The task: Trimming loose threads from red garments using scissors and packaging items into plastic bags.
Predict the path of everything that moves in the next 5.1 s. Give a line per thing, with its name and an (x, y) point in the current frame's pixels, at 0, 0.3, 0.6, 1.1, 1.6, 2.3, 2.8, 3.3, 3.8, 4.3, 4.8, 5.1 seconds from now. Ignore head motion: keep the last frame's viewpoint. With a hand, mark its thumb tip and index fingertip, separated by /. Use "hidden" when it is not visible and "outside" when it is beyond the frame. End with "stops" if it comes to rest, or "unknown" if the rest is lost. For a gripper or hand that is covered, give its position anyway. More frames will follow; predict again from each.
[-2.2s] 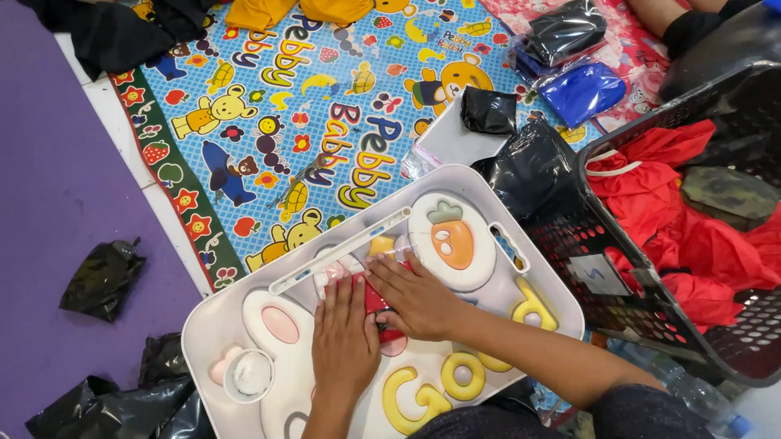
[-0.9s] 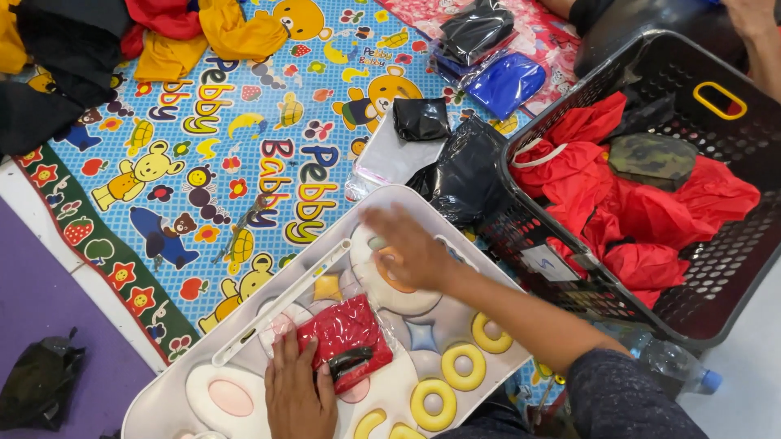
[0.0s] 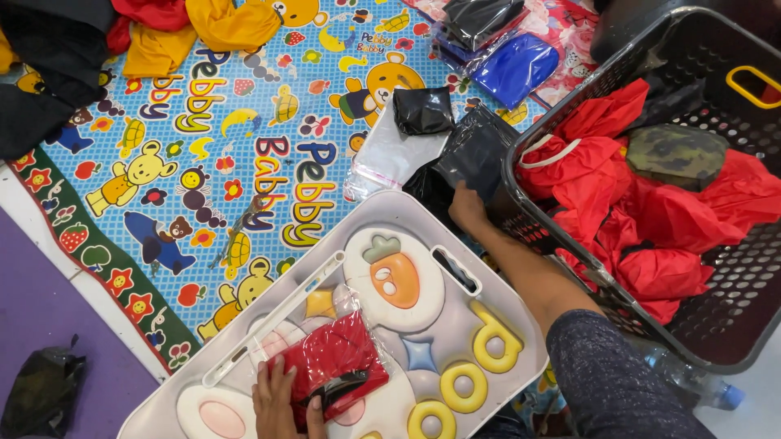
red garment in clear plastic sleeve: (330, 366) (329, 368) (326, 373) (337, 417) (321, 425) (321, 425) (299, 432) (325, 392) (351, 408) outside outside outside
black plastic mailer bag: hidden (458, 164) (440, 163) (321, 275) outside outside outside outside outside outside outside outside
left hand: (319, 400)/(295, 373) (321, 403)/(301, 374) (315, 406)/(300, 379) (312, 435)/(296, 410) outside outside outside outside outside outside outside outside
right hand: (462, 203)/(461, 194) (453, 171)/(457, 176) (439, 159)/(442, 160) (353, 303)/(342, 264) outside outside (307, 392)/(285, 371) (325, 376)/(320, 342) (360, 390)/(349, 344) outside/(368, 354) outside/(339, 405) outside/(330, 409)

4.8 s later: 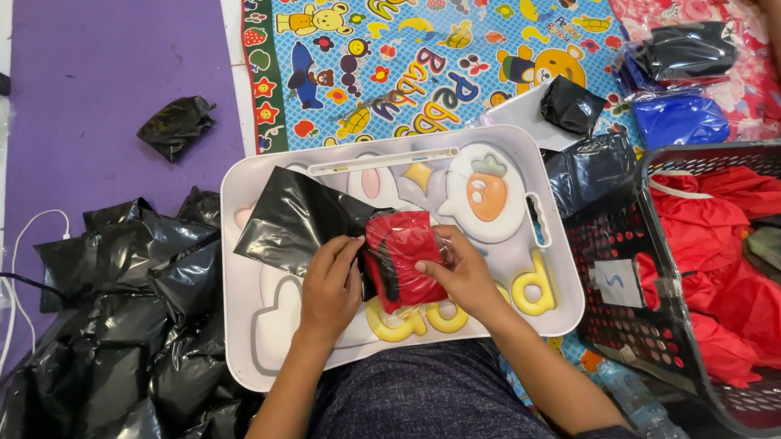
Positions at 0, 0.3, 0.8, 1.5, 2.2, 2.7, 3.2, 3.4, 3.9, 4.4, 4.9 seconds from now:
red garment in clear plastic sleeve: (405, 259) (405, 259) (401, 262) (391, 275) (390, 269) (387, 262) (383, 254) (384, 254) (384, 251) (387, 239) (390, 246)
left hand: (351, 256)/(364, 237) (356, 267)/(372, 250) (350, 279)/(334, 259) (348, 295)/(340, 274) (345, 289)/(337, 279) (350, 289)/(332, 275) (332, 286)/(312, 280) (348, 285)/(319, 281) (352, 282)/(325, 277) (361, 281)/(334, 261) (335, 284)/(337, 285)
right hand: (415, 268)/(424, 234) (408, 261)/(419, 230) (408, 260)/(425, 237) (397, 271)/(411, 243) (395, 263)/(410, 239) (389, 263)/(406, 239) (375, 265)/(406, 235) (374, 265)/(406, 236) (372, 265)/(401, 240) (377, 246)/(403, 231) (377, 255)/(399, 235)

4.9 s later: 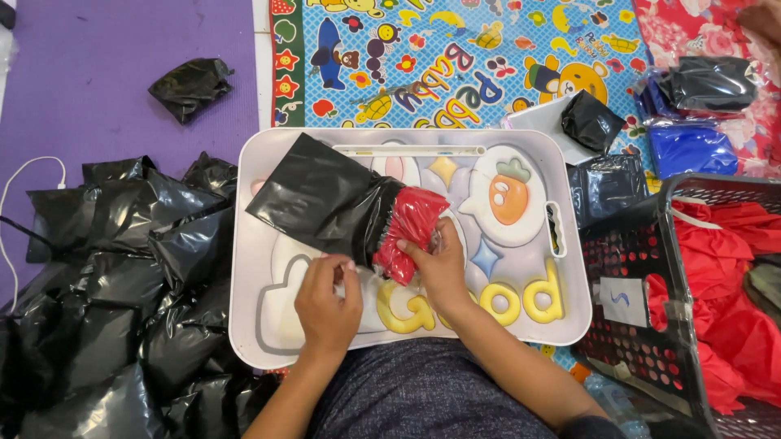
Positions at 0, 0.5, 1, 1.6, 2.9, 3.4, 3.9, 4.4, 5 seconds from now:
red garment in clear plastic sleeve: (409, 232) (407, 232) (423, 231) (418, 219) (423, 208) (438, 198) (417, 206) (421, 198) (411, 217)
black plastic mailer bag: (325, 199) (319, 201) (363, 182) (351, 172) (366, 164) (373, 158) (350, 155) (358, 167) (342, 171)
left hand: (350, 263)/(352, 264) (414, 253)/(408, 203) (359, 236)/(369, 227) (371, 229)/(382, 228) (381, 245)/(380, 239) (409, 221)/(410, 219) (378, 213)/(368, 202) (384, 206)/(382, 222) (425, 235)/(422, 173)
right hand: (393, 239)/(417, 222) (391, 251)/(404, 229) (403, 242)/(427, 212) (401, 236)/(428, 208) (404, 218)/(428, 204) (404, 223)/(426, 205) (396, 228)/(423, 204) (410, 210)/(420, 200) (411, 240)/(408, 243)

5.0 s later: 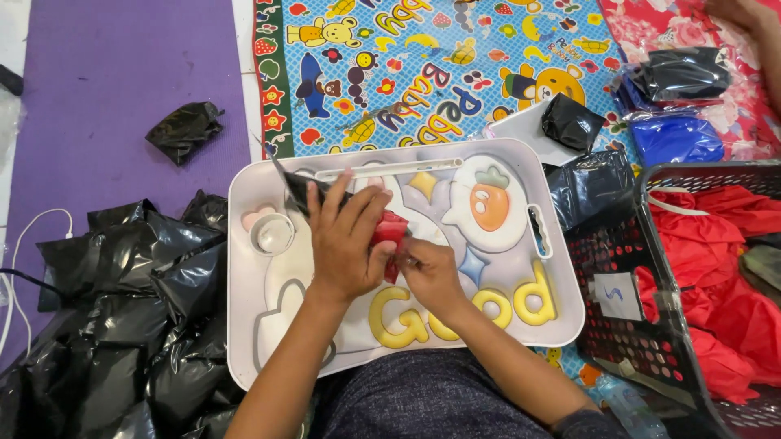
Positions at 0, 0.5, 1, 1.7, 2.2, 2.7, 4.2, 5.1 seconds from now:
red garment in clear plastic sleeve: (389, 234) (407, 239) (404, 221) (408, 216) (413, 223) hidden hidden hidden
black plastic mailer bag: (320, 198) (364, 162) (367, 163) (374, 167) (379, 162) (386, 155) (374, 182) (394, 185)
left hand: (398, 249)/(392, 192) (362, 215)/(332, 192) (365, 243)/(382, 227) (390, 253)/(381, 241) (383, 233)/(378, 219) (404, 230)/(401, 230) (378, 214)/(364, 193) (431, 256)/(421, 219)
right hand: (395, 256)/(392, 259) (412, 233)/(409, 231) (406, 211)/(409, 197) (416, 206)/(418, 194) (405, 215)/(411, 202) (410, 223)/(416, 210) (421, 214)/(413, 196) (474, 255)/(466, 239)

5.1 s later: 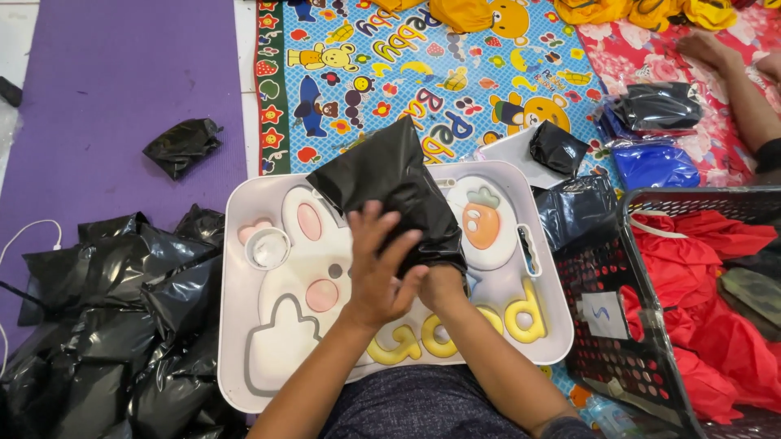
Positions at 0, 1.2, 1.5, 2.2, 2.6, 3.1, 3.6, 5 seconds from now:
black plastic mailer bag: (390, 199) (401, 244) (396, 237) (399, 271) (378, 246) (396, 244) (376, 260) (387, 234)
left hand: (427, 266)/(419, 230) (436, 268)/(430, 215) (421, 263)/(420, 224) (361, 260)/(355, 241) (339, 244)/(325, 227) (371, 292)/(360, 271) (357, 318)/(342, 288) (395, 285)/(391, 247)
right hand: (466, 269)/(458, 253) (474, 284)/(466, 271) (475, 285)/(468, 272) (447, 248)/(439, 237) (457, 249)/(453, 232) (450, 179)/(459, 156) (439, 253)/(446, 223) (401, 286)/(396, 242)

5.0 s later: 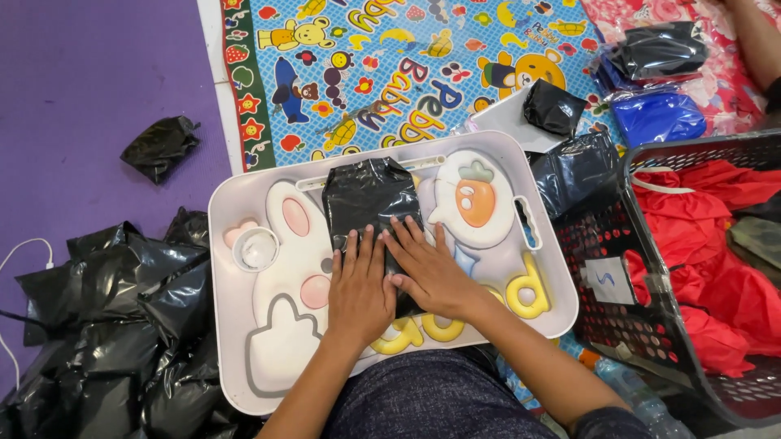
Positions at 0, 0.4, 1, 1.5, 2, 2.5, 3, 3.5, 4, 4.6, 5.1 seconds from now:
black plastic mailer bag: (375, 226) (377, 222) (378, 224) (378, 225) (378, 226) (377, 227) (385, 234) (389, 245) (382, 217) (384, 215) (389, 217)
left hand: (388, 277)/(381, 238) (393, 278)/(385, 238) (393, 278)/(384, 238) (393, 278)/(383, 240) (394, 278)/(384, 239) (394, 278)/(383, 239) (393, 280)/(387, 243) (349, 321)/(365, 276) (350, 240)/(342, 237) (351, 226)/(339, 214) (355, 225)/(341, 219)
right hand: (394, 278)/(385, 233) (381, 285)/(377, 234) (381, 289)/(379, 234) (380, 290)/(380, 235) (381, 289)/(381, 235) (383, 294)/(378, 238) (412, 326)/(400, 273) (431, 306)/(405, 271) (426, 238)/(427, 208) (423, 227)/(431, 202) (425, 225)/(433, 206)

